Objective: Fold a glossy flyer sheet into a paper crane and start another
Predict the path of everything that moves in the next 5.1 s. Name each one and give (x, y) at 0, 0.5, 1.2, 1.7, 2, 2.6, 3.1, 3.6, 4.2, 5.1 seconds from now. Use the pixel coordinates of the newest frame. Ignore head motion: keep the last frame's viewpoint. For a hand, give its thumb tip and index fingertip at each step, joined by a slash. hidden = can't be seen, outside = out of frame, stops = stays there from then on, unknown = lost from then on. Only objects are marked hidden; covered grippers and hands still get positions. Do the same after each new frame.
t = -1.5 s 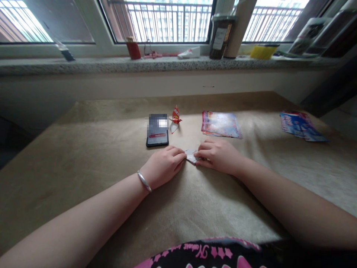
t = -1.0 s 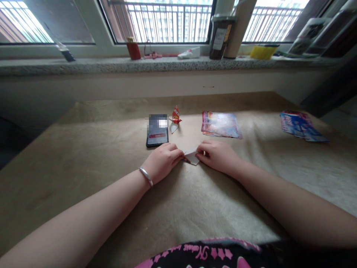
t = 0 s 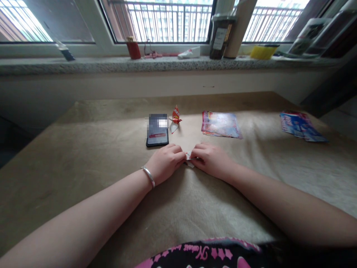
left hand: (186, 159)/(183, 161) (174, 159)/(174, 161) (179, 160)/(177, 160) (182, 159)/(182, 160) (180, 156)/(179, 152) (183, 157)/(183, 157) (182, 157)/(184, 158) (178, 161)/(183, 158) (176, 162)/(178, 162) (182, 166)/(178, 166)
right hand: (191, 160)/(193, 161) (201, 159)/(202, 160) (199, 159)/(200, 160) (195, 160)/(190, 154) (192, 166)/(186, 156) (195, 154)/(196, 155) (195, 154)/(197, 156) (199, 158)/(200, 159) (203, 159)/(201, 162) (202, 153)/(195, 154)

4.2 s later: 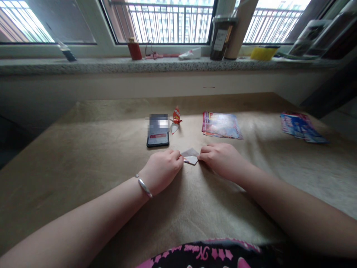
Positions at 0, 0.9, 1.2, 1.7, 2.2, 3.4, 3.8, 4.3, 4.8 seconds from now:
left hand: (178, 163)/(179, 163) (183, 167)/(179, 167) (186, 166)/(185, 162) (190, 170)/(195, 155) (190, 172)/(194, 158) (189, 170)/(189, 171) (187, 169)/(191, 170) (187, 167)/(192, 168) (189, 176)/(194, 167)
right hand: (204, 160)/(202, 163) (203, 154)/(196, 155) (200, 159)/(197, 159) (198, 160)/(195, 157) (198, 158)/(192, 151) (193, 156)/(193, 147) (193, 152)/(194, 147) (193, 153)/(191, 145) (193, 150)/(189, 148)

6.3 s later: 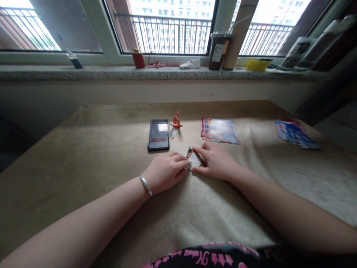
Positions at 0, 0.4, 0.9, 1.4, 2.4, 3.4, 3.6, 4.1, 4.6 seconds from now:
left hand: (186, 169)/(190, 168) (185, 170)/(192, 168) (185, 163)/(186, 162) (185, 162)/(187, 151) (182, 158)/(186, 159) (180, 164)/(182, 164) (180, 163)/(181, 164) (185, 164)/(190, 162) (184, 165)/(187, 153)
right hand: (194, 168)/(193, 150) (194, 172)/(192, 150) (194, 161)/(194, 153) (195, 162)/(191, 150) (194, 157)/(191, 159) (199, 159)/(197, 162) (200, 159)/(198, 161) (200, 150)/(194, 152) (194, 162)/(191, 153)

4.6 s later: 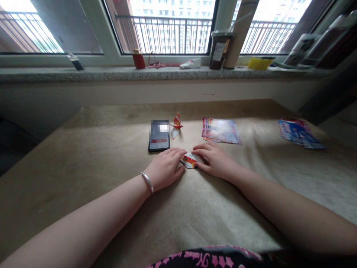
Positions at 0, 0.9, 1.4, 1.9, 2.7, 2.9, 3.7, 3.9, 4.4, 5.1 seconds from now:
folded glossy flyer sheet: (190, 160) (193, 158) (191, 164) (193, 163) (192, 162) (192, 163) (192, 169) (192, 169) (190, 167) (189, 162)
left hand: (184, 167)/(188, 155) (186, 167)/(192, 157) (182, 165)/(188, 164) (190, 174)/(196, 173) (184, 165)/(190, 159) (184, 165)/(192, 161) (185, 164)/(190, 156) (187, 165)/(189, 162) stops
right hand: (195, 164)/(192, 155) (202, 158)/(200, 159) (199, 167)/(195, 167) (197, 161)/(194, 165) (196, 161)/(193, 149) (196, 161)/(192, 151) (197, 162)/(196, 162) (197, 161)/(197, 161) (196, 164)/(195, 163) (195, 163)/(191, 164)

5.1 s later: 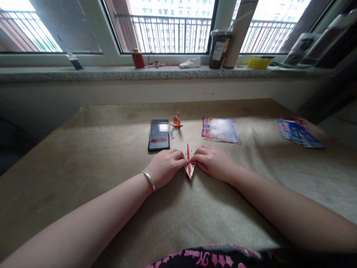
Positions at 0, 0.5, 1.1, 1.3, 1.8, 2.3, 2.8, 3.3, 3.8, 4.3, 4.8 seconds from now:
left hand: (185, 164)/(188, 164) (183, 164)/(185, 164) (184, 163)/(188, 163) (185, 164)/(189, 164) (182, 165)/(185, 165) (182, 167)/(184, 166) (184, 166)/(182, 166) (189, 169)/(192, 167) (186, 167)/(193, 165) (186, 166)/(190, 164) (188, 165)/(186, 164)
right hand: (195, 162)/(191, 163) (198, 160)/(192, 162) (195, 161)/(193, 162) (195, 161)/(193, 163) (196, 163)/(196, 164) (201, 159)/(199, 160) (199, 162)/(199, 164) (195, 164)/(195, 156) (196, 167)/(191, 161) (196, 165)/(195, 166) (193, 168)/(193, 164)

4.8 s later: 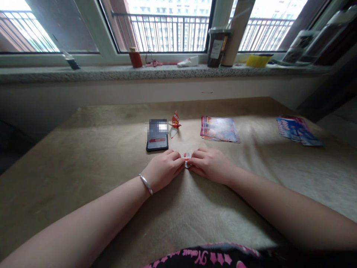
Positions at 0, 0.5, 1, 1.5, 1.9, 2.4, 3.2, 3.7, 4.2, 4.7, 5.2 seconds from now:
left hand: (185, 166)/(184, 164) (185, 166)/(181, 167) (185, 166)/(181, 166) (186, 168)/(187, 166) (183, 169)/(192, 164) (186, 171)/(192, 165) (187, 171)/(192, 166) (186, 170)/(192, 167) (185, 171)/(192, 166) stops
right hand: (190, 168)/(191, 165) (191, 166)/(192, 166) (190, 167)/(191, 166) (193, 164)/(194, 166) (194, 163)/(195, 164) (194, 163)/(196, 163) (195, 164)/(195, 165) (196, 163)/(197, 164) (195, 163)/(195, 164) (197, 165)/(197, 167) (196, 166)/(197, 168)

